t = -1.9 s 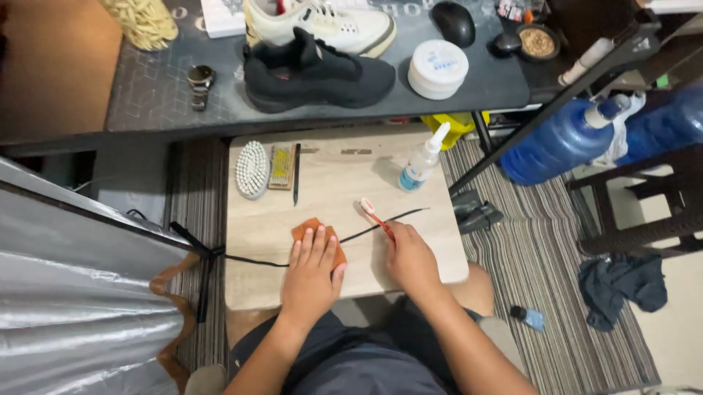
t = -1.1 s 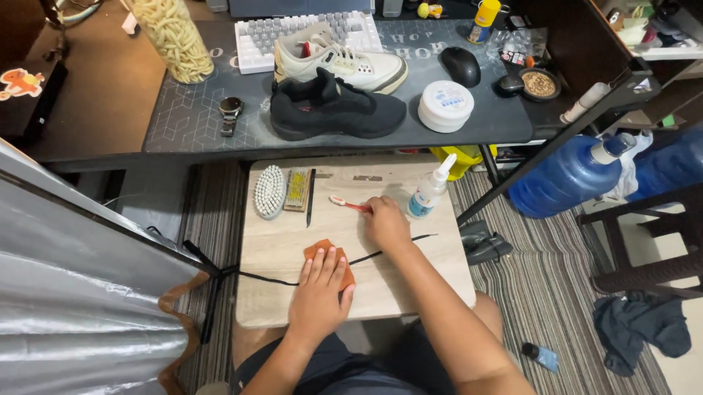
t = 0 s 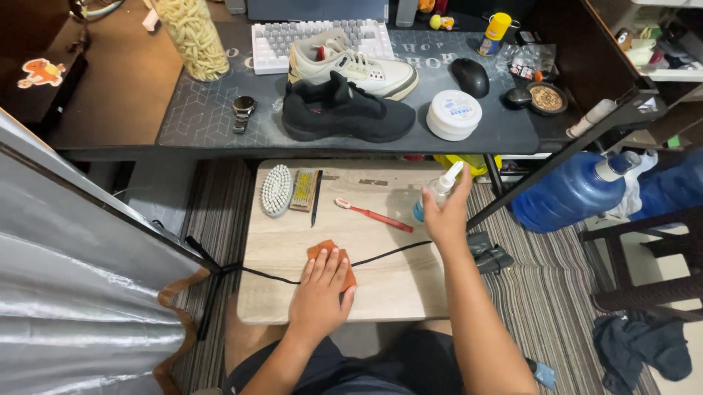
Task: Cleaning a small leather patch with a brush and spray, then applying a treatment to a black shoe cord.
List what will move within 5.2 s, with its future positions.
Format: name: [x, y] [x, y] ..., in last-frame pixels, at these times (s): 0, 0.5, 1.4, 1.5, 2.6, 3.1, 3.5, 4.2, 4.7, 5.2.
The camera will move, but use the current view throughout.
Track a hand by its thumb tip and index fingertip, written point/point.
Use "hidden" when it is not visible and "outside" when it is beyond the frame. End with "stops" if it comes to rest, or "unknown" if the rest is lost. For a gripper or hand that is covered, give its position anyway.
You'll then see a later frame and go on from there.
red toothbrush: [375, 216] [375, 216] [375, 216] [375, 216] [375, 216] [375, 216] [364, 216] [385, 264] [368, 279] [387, 268]
spray bottle with blue label: [437, 193] [419, 301] [392, 324] [395, 324] [437, 191] stops
right hand: [426, 190]/[465, 164] [404, 270]/[413, 255] [373, 290]/[374, 282] [375, 289]/[377, 281] [442, 172]/[450, 170] [427, 207]/[443, 197] [380, 229]/[371, 217] [399, 285]/[391, 278] [382, 299]/[373, 279] [398, 288]/[397, 276]

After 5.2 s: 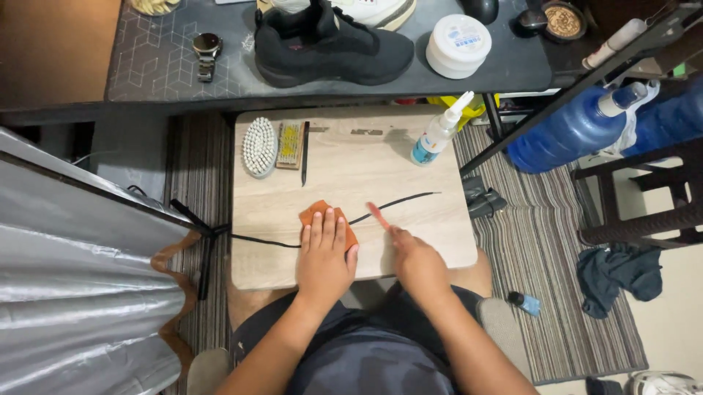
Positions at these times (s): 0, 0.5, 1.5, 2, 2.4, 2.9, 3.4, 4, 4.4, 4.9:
left hand: [357, 246]/[343, 219] [362, 251]/[344, 215] [367, 288]/[346, 220] [367, 282]/[345, 217] [370, 280]/[345, 216] [370, 281]/[346, 215] [369, 280]/[346, 215] [374, 282]/[347, 211] [362, 240]/[350, 205] [361, 236]/[352, 201]
right hand: [396, 244]/[395, 231] [393, 249]/[386, 233] [395, 235]/[394, 227] [394, 248]/[388, 232] [397, 245]/[391, 231] [399, 244]/[392, 230] [397, 243]/[390, 230] [396, 246]/[390, 233] [395, 229]/[390, 218] [389, 237]/[382, 223]

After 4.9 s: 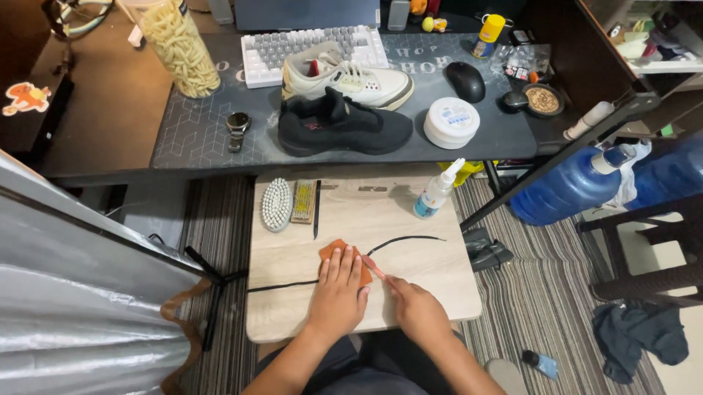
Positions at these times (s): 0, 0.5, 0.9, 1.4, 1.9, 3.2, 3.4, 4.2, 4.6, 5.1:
red toothbrush: [379, 273] [401, 255] [384, 268] [375, 272] [395, 257] [398, 256] [394, 261] [385, 270] [394, 263] [382, 269]
right hand: [395, 292]/[388, 278] [409, 270]/[410, 264] [398, 285]/[395, 277] [388, 290]/[385, 282] [405, 275]/[406, 267] [409, 275]/[405, 264] [403, 279]/[398, 270] [398, 288]/[392, 275] [406, 281]/[403, 271] [394, 289]/[388, 273]

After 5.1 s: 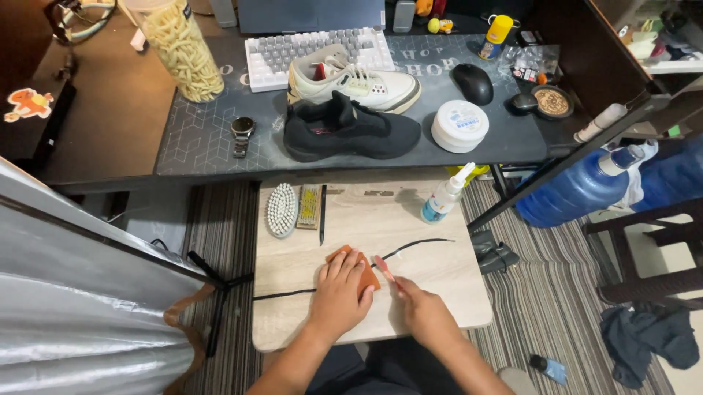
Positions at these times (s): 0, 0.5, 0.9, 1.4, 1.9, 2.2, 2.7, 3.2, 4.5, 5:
red toothbrush: [389, 275] [409, 260] [389, 277] [392, 268] [406, 262] [384, 279] [407, 263] [397, 269] [390, 279] [397, 275]
right hand: [402, 295]/[395, 279] [420, 279]/[417, 269] [401, 296]/[395, 281] [402, 292]/[394, 270] [417, 280]/[415, 271] [397, 305]/[392, 285] [413, 280]/[415, 271] [410, 292]/[406, 278] [403, 300]/[396, 284] [415, 298]/[403, 280]

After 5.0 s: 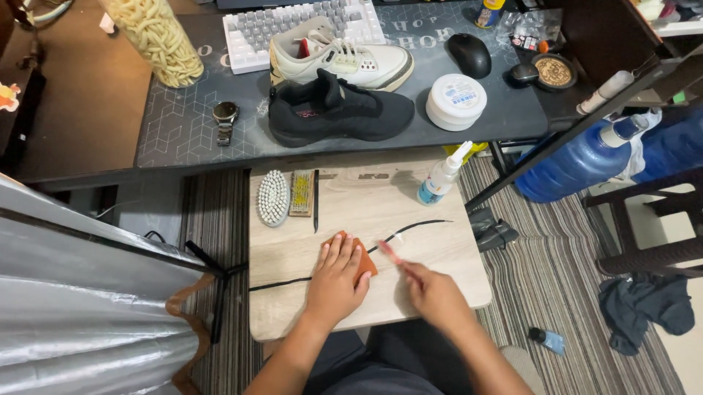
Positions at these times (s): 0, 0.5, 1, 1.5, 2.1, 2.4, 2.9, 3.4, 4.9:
red toothbrush: [394, 259] [395, 261] [392, 259] [389, 266] [400, 255] [392, 262] [403, 254] [384, 270] [401, 251]
right hand: [413, 281]/[401, 263] [410, 280]/[402, 266] [404, 280]/[396, 259] [399, 283]/[395, 273] [413, 274]/[409, 269] [405, 282]/[399, 274] [416, 274]/[411, 267] [395, 286]/[391, 278] [408, 268]/[408, 260]

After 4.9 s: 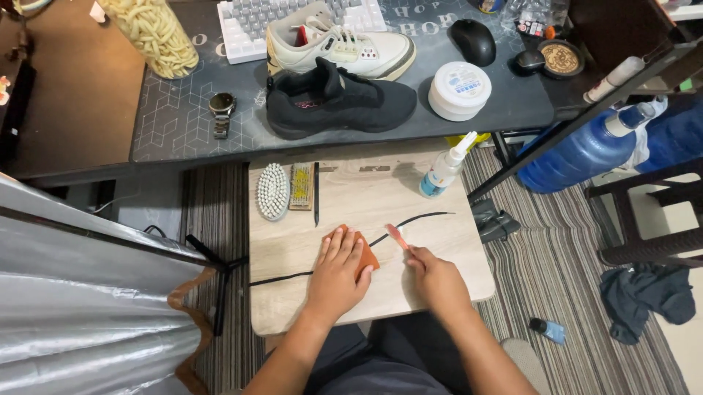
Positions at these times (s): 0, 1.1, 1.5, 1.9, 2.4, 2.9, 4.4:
red toothbrush: [403, 244] [385, 258] [404, 241] [385, 256] [394, 248] [405, 240] [400, 248]
right hand: [411, 260]/[411, 252] [396, 276]/[393, 264] [417, 260]/[416, 253] [397, 276]/[397, 268] [405, 268]/[405, 262] [416, 259]/[415, 252] [412, 265]/[411, 257]

